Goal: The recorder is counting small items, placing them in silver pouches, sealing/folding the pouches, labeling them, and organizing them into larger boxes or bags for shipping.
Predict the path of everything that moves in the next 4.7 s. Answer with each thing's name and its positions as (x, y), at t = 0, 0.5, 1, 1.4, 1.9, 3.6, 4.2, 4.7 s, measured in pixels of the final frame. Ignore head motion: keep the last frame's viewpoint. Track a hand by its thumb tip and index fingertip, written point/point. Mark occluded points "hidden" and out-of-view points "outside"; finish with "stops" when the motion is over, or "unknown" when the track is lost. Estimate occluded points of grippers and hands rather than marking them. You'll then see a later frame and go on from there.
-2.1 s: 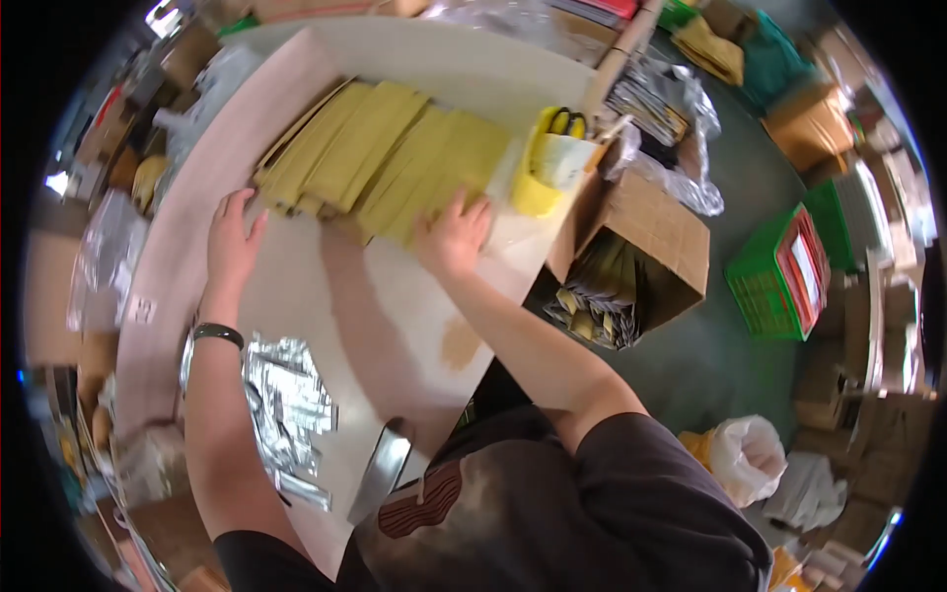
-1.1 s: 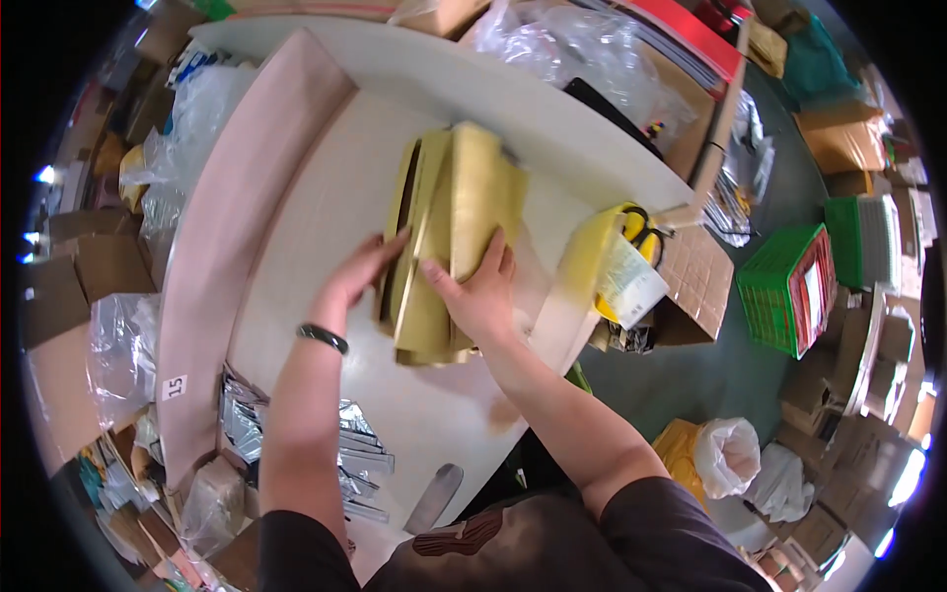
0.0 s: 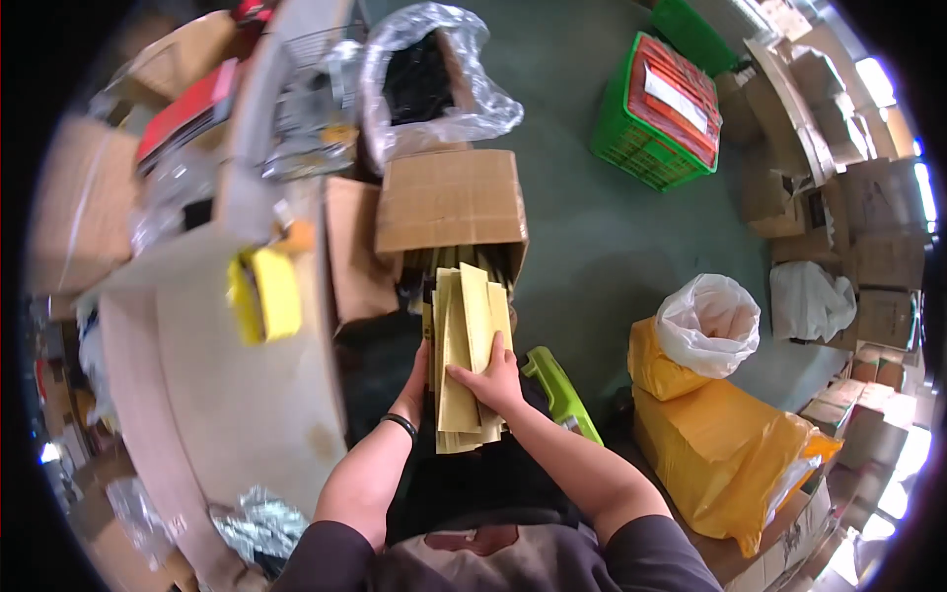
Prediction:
stack of gold pouches: (468, 352) (448, 315) (446, 302) hidden hidden hidden hidden hidden
open cardboard box of pouches: (451, 222) (451, 222) (446, 236) (582, 203) (674, 221) (596, 245) (574, 217) (593, 206)
left hand: (424, 339)/(461, 344) (391, 266)/(392, 268) (351, 282)/(342, 270) (432, 293)/(418, 278) (631, 261)/(628, 253) (471, 77)/(476, 89) (566, 183)/(566, 195) (455, 65)/(454, 87)
right hand: (450, 372)/(504, 332) (479, 276)/(485, 265) (504, 278)/(512, 254) (612, 293)/(605, 277) (695, 298)/(687, 255) (643, 346)/(637, 344) (583, 283)/(588, 272) (620, 289)/(627, 279)

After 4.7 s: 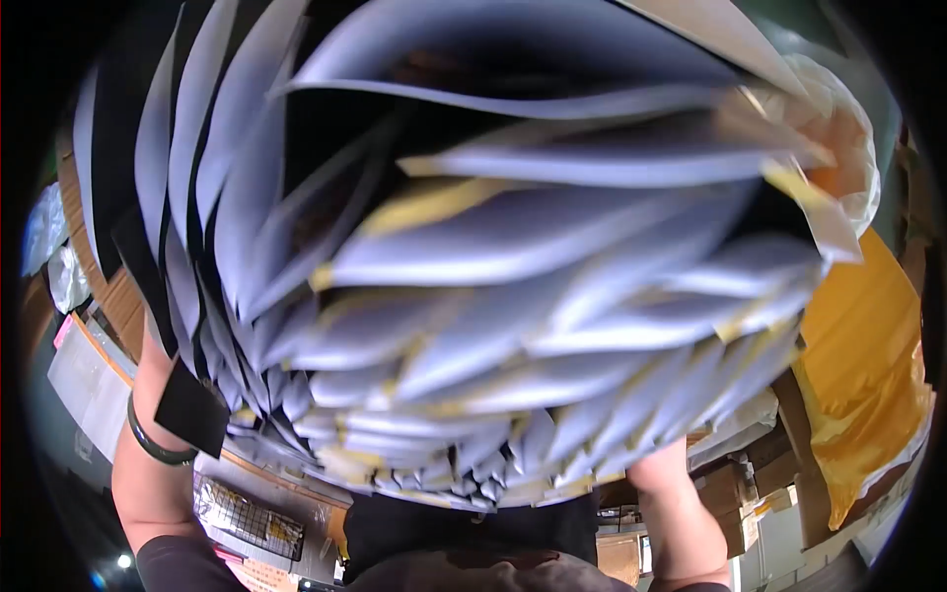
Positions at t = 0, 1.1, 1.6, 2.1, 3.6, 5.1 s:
open cardboard box of pouches: (466, 252) (422, 165) (415, 173) (464, 152) (353, 156) (353, 156)
left hand: (174, 373)/(201, 348) (310, 132)/(255, 142) (242, 183)/(226, 195) (336, 162)/(326, 155) (381, 452)/(376, 438) (571, 587)/(562, 585)
right hand: (599, 417)/(612, 361) (528, 177)/(538, 164) (567, 201)/(575, 187) (611, 160)/(618, 147) (739, 285)/(733, 284) (490, 478)/(478, 462)

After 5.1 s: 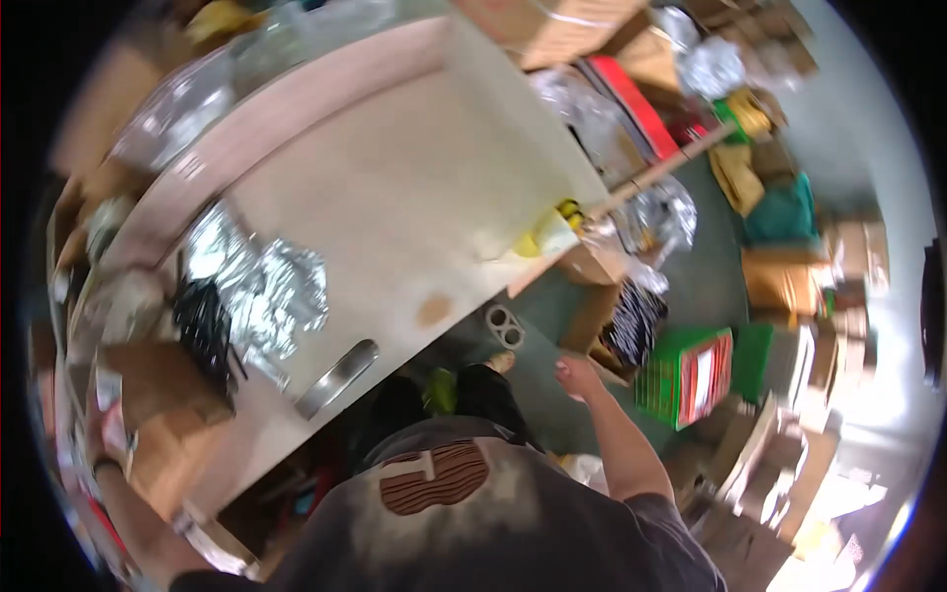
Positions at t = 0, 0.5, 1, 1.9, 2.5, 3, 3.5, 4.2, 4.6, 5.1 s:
EMS shipping label: (109, 407) (191, 276) (429, 292) (437, 289) (439, 289) (439, 289) (439, 288) (425, 282) (420, 273) (420, 273)
white pen: hidden hidden (671, 271) (482, 304) (488, 297) (491, 296) (493, 295) (609, 309) (513, 373) (493, 322)
shipping label with red logo: (553, 232) (553, 232) (553, 232) (553, 232) (553, 232) (553, 232) (553, 232) (578, 249) (465, 306) (446, 306)
left hand: (109, 395)/(104, 372) (157, 307)/(154, 298) (428, 287)/(422, 285) (434, 309)/(444, 283) (441, 309)/(446, 293) (441, 308)/(447, 292) (442, 318)/(450, 291) (426, 304)/(423, 278) (455, 329)/(424, 290) (443, 309)/(447, 293)
right hand: (558, 374)/(560, 365) (612, 258)/(611, 259) (674, 269)/(673, 268) (472, 278)/(466, 282) (462, 276)/(466, 290) (465, 275)/(468, 291) (468, 273)/(471, 289) (600, 273)/(610, 274) (494, 362)/(506, 353) (474, 301)/(472, 299)

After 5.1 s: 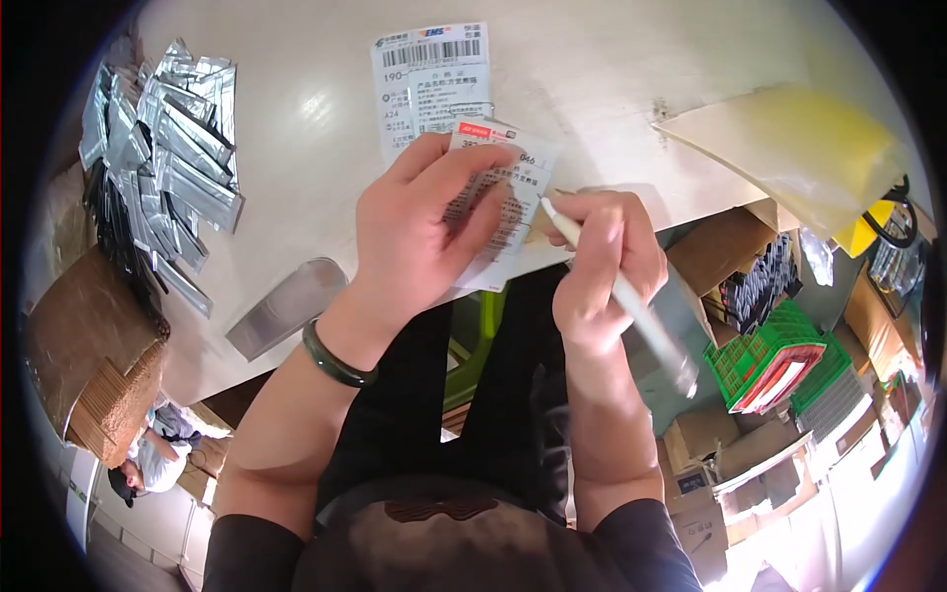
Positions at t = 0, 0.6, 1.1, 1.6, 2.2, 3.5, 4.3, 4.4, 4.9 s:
white pen: (621, 293) (606, 278) (606, 276) (805, 320) hidden hidden hidden hidden hidden
shipping label with red logo: (500, 200) (504, 200) (501, 197) (474, 203) (482, 208) (483, 241) (480, 250) (480, 251) (470, 258)
left hand: (492, 196)/(511, 160) (499, 192)/(515, 162) (499, 193)/(512, 163) (457, 186)/(465, 161) (458, 185)/(472, 156) (482, 300)/(434, 154) (498, 335)/(495, 277) (497, 339)/(497, 285) (489, 346)/(492, 291)
right hand: (585, 213)/(578, 196) (564, 185)/(568, 226) (577, 185)/(575, 225) (794, 313)/(849, 296) (855, 232)/(874, 226) (521, 260)/(508, 266) (522, 233)/(510, 252) (520, 234)/(510, 253) (539, 227)/(520, 236)

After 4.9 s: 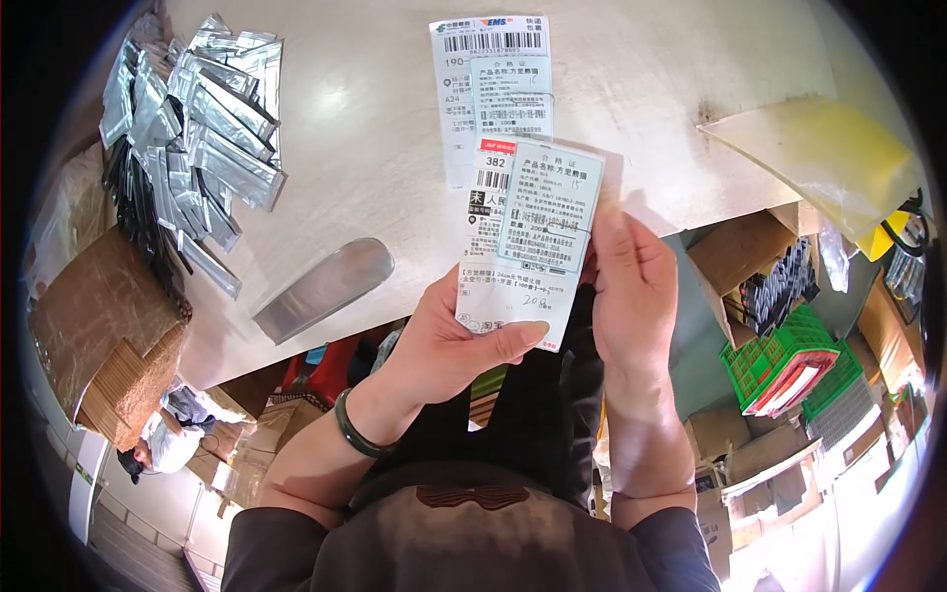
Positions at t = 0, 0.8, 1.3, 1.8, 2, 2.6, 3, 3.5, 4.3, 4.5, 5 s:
EMS shipping label: (493, 92) (485, 76) (477, 41) (579, 131) (612, 170) (679, 270) (709, 372) (696, 299) hidden hidden hidden
shipping label with red logo: (530, 243) (510, 236) (530, 284) (580, 369) (587, 565) hidden hidden (786, 387) hidden hidden (68, 330)
left hand: (535, 332)/(538, 278) (508, 388)/(512, 306) (534, 509)/(553, 456) outside outside unknown
right hand: (588, 218)/(567, 226) (511, 223)/(516, 191) (523, 184)/(525, 161) (530, 167)/(526, 151) (533, 155)/(525, 144) (691, 312)/(694, 303) (692, 384)/(698, 381) (684, 314)/(685, 314) (720, 278)/(717, 281) (739, 223)/(735, 225) (745, 245)/(741, 243)

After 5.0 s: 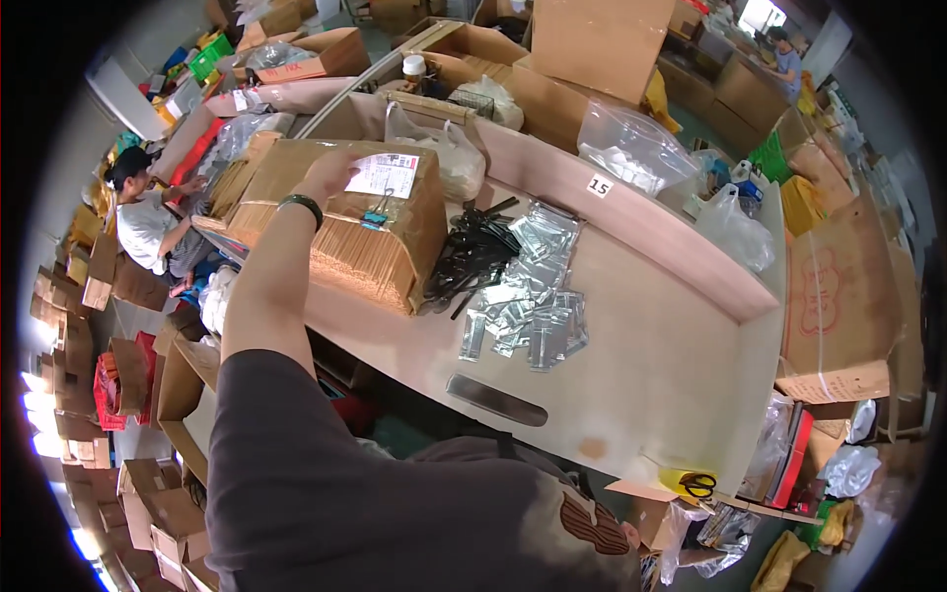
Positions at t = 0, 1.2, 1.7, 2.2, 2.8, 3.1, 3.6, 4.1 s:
pile of silver pouches: (530, 289) (530, 289) (530, 289) (542, 289) (560, 301) stops
pile of black plastic spoons: (473, 252) (473, 252) (473, 252) (473, 252) (473, 252) (473, 252) (455, 278) (477, 282)
left hand: (361, 170)/(362, 161) (549, 492)/(559, 477) (497, 431)/(485, 398) (514, 367)/(500, 319) (538, 352)/(530, 310) (485, 347)/(471, 317) (443, 339)/(445, 319) (468, 330)/(468, 306)
right hand: (618, 525)/(616, 524) outside (583, 534)/(584, 532) (597, 354)/(597, 351) (539, 263)/(549, 236) (512, 244)/(518, 221) (471, 273)/(484, 261) (575, 564)/(568, 569)

